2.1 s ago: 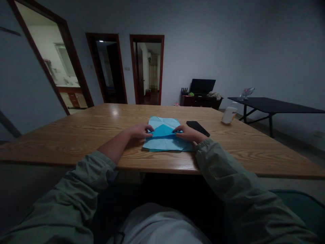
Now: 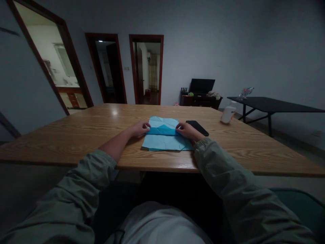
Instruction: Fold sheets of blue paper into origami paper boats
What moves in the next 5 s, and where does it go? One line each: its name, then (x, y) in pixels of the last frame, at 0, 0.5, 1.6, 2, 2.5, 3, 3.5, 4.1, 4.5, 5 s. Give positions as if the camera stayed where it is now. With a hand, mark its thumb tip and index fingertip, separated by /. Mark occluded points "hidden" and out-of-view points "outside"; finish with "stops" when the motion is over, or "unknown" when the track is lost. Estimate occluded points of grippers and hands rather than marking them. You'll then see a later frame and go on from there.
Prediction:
folded bright blue origami paper: (163, 130) (163, 131) (165, 116) (166, 112) (164, 111) (163, 112) (163, 113) (163, 116) (163, 127) (164, 134)
left hand: (150, 130)/(150, 128) (151, 135)/(150, 133) (165, 112)/(160, 107) (169, 119)/(166, 115) (165, 117)/(163, 112) (165, 119)/(163, 112) (163, 119)/(161, 110) (158, 118)/(158, 109) (155, 127)/(158, 124) (156, 138)/(159, 134)
right hand: (178, 130)/(176, 130) (176, 133)/(173, 132) (167, 123)/(166, 113) (167, 122)/(163, 116) (164, 122)/(163, 109) (164, 121)/(164, 108) (164, 122)/(162, 108) (169, 119)/(168, 106) (172, 127)/(167, 122) (173, 139)/(168, 136)

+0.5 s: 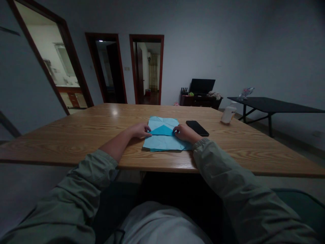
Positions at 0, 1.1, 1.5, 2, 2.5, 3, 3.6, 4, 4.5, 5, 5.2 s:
folded bright blue origami paper: (163, 131) (166, 116) (167, 112) (165, 111) (163, 112) (163, 113) (163, 116) (164, 127) (164, 134) stops
left hand: (151, 135)/(150, 133) (165, 112)/(160, 107) (169, 119)/(166, 115) (166, 117)/(164, 112) (165, 119)/(163, 112) (164, 119)/(161, 110) (158, 118)/(159, 109) (155, 127)/(158, 124) (156, 138)/(160, 134) (157, 133)/(159, 132) (158, 132)/(159, 128)
right hand: (176, 133)/(173, 132) (168, 123)/(167, 113) (167, 122)/(164, 116) (165, 122)/(164, 109) (165, 121)/(165, 108) (165, 122)/(163, 108) (169, 119)/(168, 106) (173, 127)/(167, 122) (173, 139)/(168, 136) (169, 133)/(172, 136) (170, 131)/(169, 130)

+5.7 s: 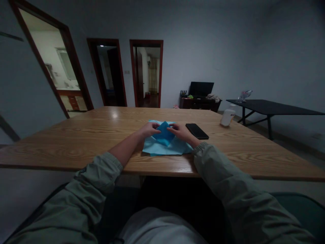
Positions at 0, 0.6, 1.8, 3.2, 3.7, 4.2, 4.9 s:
folded bright blue origami paper: (164, 134) (166, 128) (165, 121) (164, 125) (166, 122) (164, 123) (163, 123)
left hand: (162, 134)/(163, 129) (162, 124)/(162, 121) (165, 127)/(164, 118) (162, 120)/(162, 121) (166, 126)/(164, 118) (166, 127)/(163, 118) (159, 124)/(160, 118)
right hand: (168, 129)/(167, 128) (168, 121)/(167, 120) (167, 120)/(168, 118) (170, 119)/(169, 120) (164, 127)/(163, 119) (162, 128)/(163, 118) (171, 126)/(166, 117)

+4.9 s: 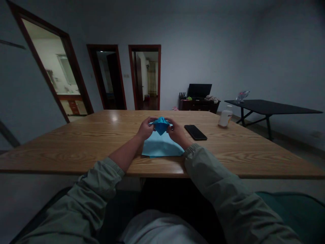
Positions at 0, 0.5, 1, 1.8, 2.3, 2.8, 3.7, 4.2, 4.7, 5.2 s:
folded bright blue origami paper: (161, 125) (161, 125) (162, 128) (162, 126) (162, 130) (160, 128) (159, 130) (159, 132) (162, 136) (161, 136)
left hand: (157, 126)/(158, 120) (159, 124)/(157, 119) (161, 129)/(159, 121) (164, 127)/(165, 122) (158, 128)/(164, 122) (157, 124)/(159, 120) (159, 130)/(158, 126) (160, 132)/(159, 128) (152, 136)/(153, 135) (151, 134)/(150, 135)
right hand: (169, 127)/(164, 119) (168, 122)/(166, 119) (165, 127)/(163, 121) (163, 127)/(161, 122) (165, 126)/(164, 124) (165, 127)/(161, 120) (162, 130)/(161, 127) (160, 130)/(159, 128) (172, 130)/(168, 129) (173, 132)/(167, 130)

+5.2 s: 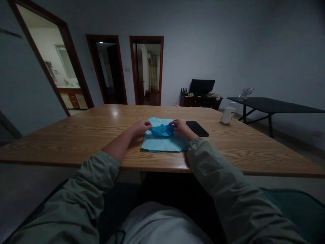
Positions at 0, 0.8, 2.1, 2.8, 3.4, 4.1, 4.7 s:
folded bright blue origami paper: (162, 131) (163, 129) (157, 120) stops
left hand: (153, 128)/(152, 129) (153, 116)/(154, 119) (155, 116)/(155, 117) unknown
right hand: (175, 127)/(169, 125) (169, 126)/(166, 123) (157, 124)/(159, 117) (159, 128)/(159, 114) (158, 127)/(159, 114) (156, 129)/(157, 116) (158, 129)/(154, 121)

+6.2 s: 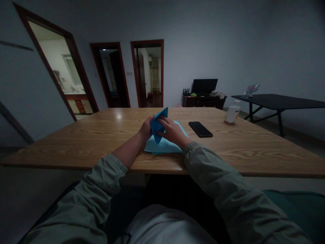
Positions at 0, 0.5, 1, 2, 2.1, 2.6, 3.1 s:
right hand: (158, 132)/(156, 119) (156, 130)/(157, 117) (157, 129)/(157, 117) (158, 128)/(160, 117) (158, 127)/(161, 116) (160, 129)/(161, 115) (162, 134)/(160, 129)

